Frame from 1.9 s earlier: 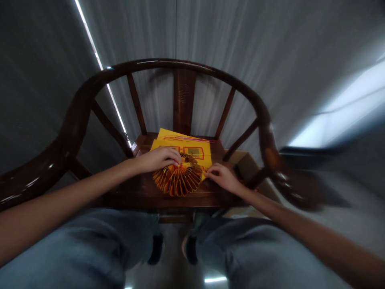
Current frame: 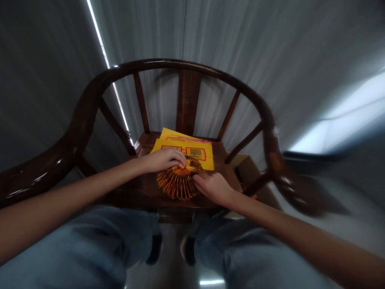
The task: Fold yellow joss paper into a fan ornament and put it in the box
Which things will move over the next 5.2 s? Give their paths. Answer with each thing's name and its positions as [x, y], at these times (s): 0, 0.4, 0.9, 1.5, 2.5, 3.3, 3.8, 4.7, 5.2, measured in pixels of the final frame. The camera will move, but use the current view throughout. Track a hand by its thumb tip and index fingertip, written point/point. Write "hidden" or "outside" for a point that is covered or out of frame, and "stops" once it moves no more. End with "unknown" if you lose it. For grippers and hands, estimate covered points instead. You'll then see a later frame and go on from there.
right hand: [196, 181]/[197, 182] [195, 177]/[196, 179] [193, 174]/[192, 176] [194, 176]/[192, 178] [192, 173]/[192, 176] [206, 186]/[199, 187] [216, 189]/[208, 189] [210, 194]/[202, 193] [214, 183]/[208, 184]

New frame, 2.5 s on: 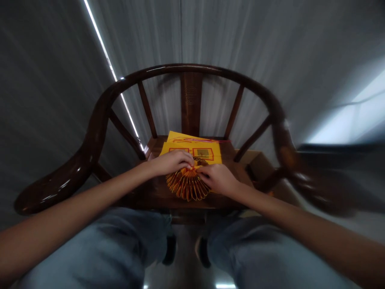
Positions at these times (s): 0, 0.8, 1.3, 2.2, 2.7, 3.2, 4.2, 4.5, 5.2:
right hand: [199, 173]/[199, 176] [215, 186]/[208, 187] [225, 188]/[217, 189] [219, 194]/[211, 193] [223, 183]/[217, 183] [220, 180]/[213, 183] [218, 186]/[217, 187] [214, 182]/[214, 185] [216, 184]/[217, 186]

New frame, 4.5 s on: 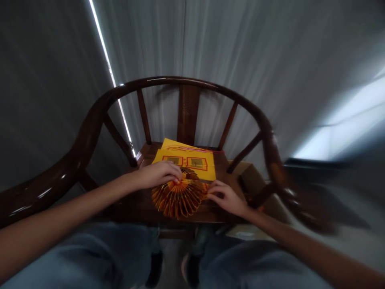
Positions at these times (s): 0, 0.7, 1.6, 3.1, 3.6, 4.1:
right hand: [207, 196]/[207, 198] [209, 197]/[210, 199] [204, 195]/[203, 195] [201, 195]/[199, 197] [200, 199]/[194, 201] [196, 205]/[191, 207]

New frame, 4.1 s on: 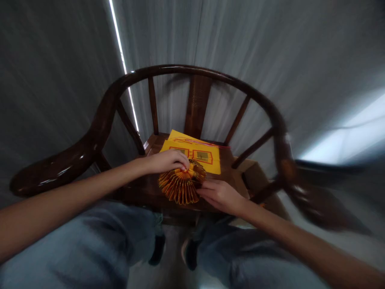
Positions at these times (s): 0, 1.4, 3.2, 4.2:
right hand: [202, 193]/[197, 194] [201, 180]/[194, 183] unknown

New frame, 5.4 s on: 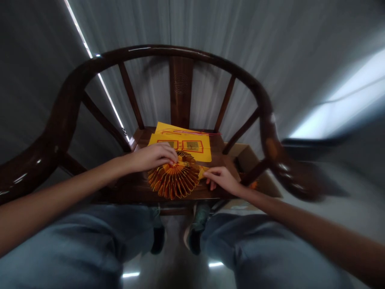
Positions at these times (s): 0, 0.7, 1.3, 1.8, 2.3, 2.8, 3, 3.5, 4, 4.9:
right hand: [203, 175]/[204, 179] [202, 179]/[201, 181] [201, 178]/[201, 179] [202, 184]/[195, 184] [195, 186]/[193, 187] [194, 184]/[194, 185] [193, 181]/[194, 183] [189, 178]/[187, 178] [191, 177]/[184, 176] [186, 175]/[179, 176]

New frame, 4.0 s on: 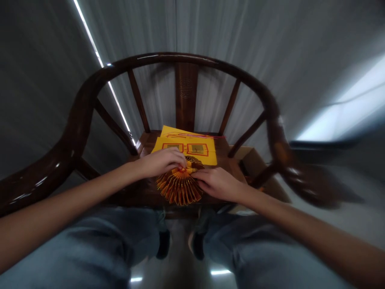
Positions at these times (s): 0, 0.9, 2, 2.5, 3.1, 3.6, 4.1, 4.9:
right hand: [199, 181]/[191, 180] [194, 179]/[187, 180] [192, 173]/[187, 174] [190, 172]/[184, 174] [190, 173]/[185, 175] [188, 173]/[182, 175] [190, 172]/[184, 175] [188, 171]/[182, 172]

